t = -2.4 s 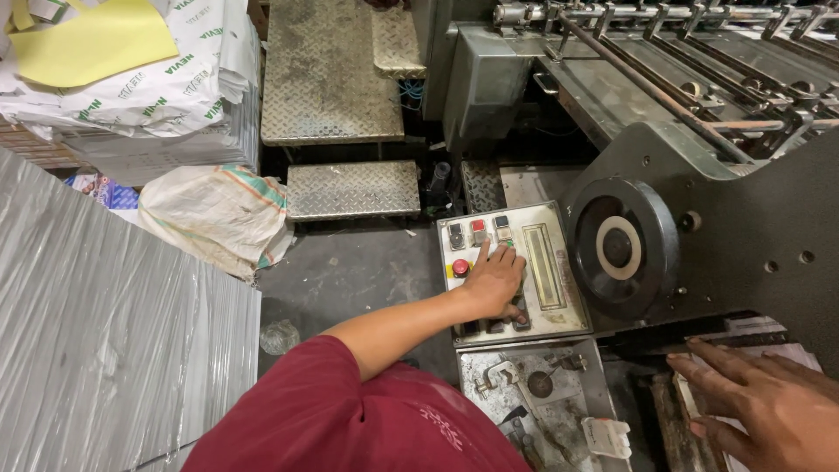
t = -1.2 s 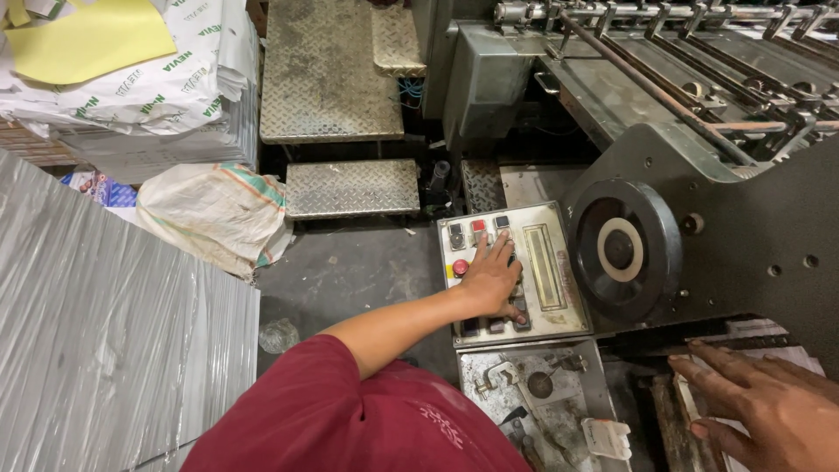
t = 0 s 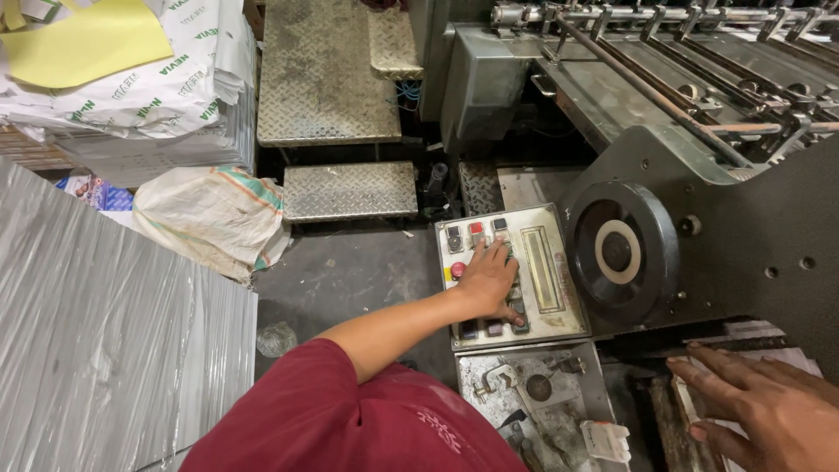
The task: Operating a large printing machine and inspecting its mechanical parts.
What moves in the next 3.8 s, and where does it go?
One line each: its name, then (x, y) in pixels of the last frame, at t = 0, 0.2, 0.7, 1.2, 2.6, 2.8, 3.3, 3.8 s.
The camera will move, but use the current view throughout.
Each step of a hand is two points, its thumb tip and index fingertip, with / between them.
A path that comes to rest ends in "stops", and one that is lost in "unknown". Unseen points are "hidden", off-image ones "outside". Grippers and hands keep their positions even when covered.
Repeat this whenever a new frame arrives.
left hand: (520, 328)/(508, 267) (520, 325)/(516, 259) (520, 322)/(516, 264) (514, 319)/(516, 269) (523, 311)/(517, 230) (520, 271)/(514, 225) (488, 217)/(473, 220) (495, 223)/(478, 223)
right hand: (695, 431)/(677, 365) (692, 430)/(674, 362) (689, 426)/(675, 359) (693, 430)/(675, 362) (697, 421)/(684, 358) (689, 421)/(676, 349) (670, 415)/(654, 349) (674, 415)/(659, 354)

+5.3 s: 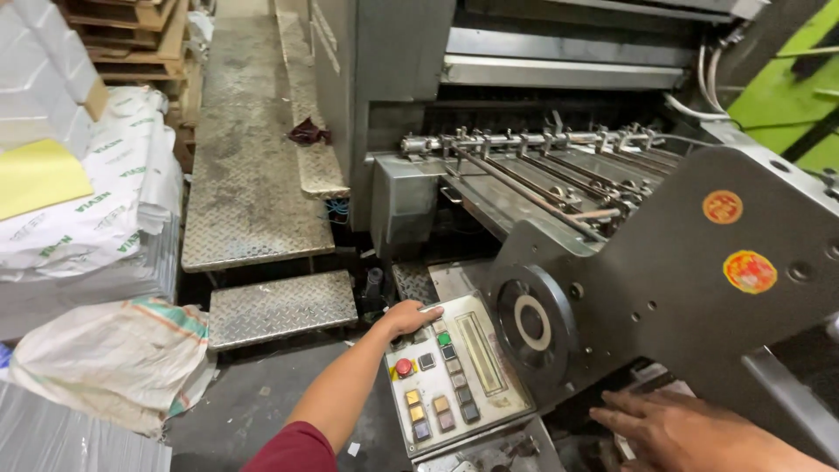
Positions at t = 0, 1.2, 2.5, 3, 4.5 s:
left hand: (441, 310)/(420, 311) (444, 320)/(419, 331) (441, 316)/(421, 309) (445, 328)/(424, 316) (448, 324)/(427, 315)

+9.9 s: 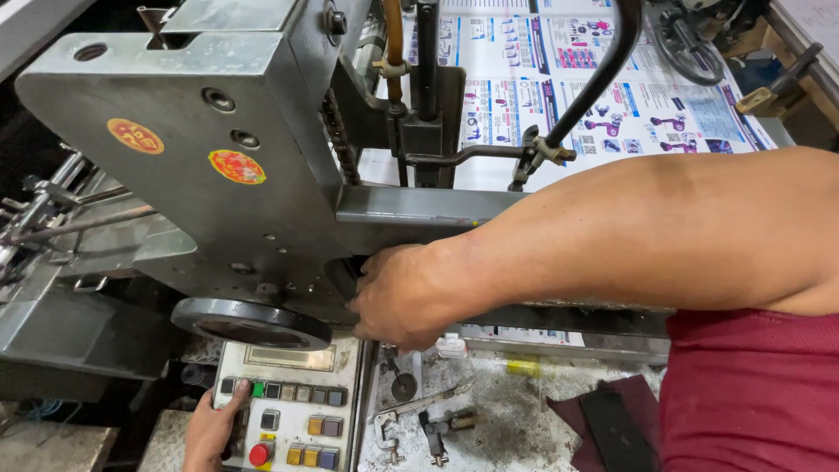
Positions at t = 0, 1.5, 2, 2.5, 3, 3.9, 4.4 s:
left hand: (246, 382)/(232, 391) (247, 388)/(240, 391) (241, 382)/(243, 383) (237, 375)/(242, 378) (239, 375)/(240, 376) (243, 379)/(238, 383) (240, 383)/(229, 387)
right hand: (409, 351)/(381, 327) (429, 327)/(386, 309) (435, 316)/(392, 299) (433, 324)/(394, 306) (433, 324)/(392, 305) (431, 333)/(387, 315) (433, 335)/(388, 314)

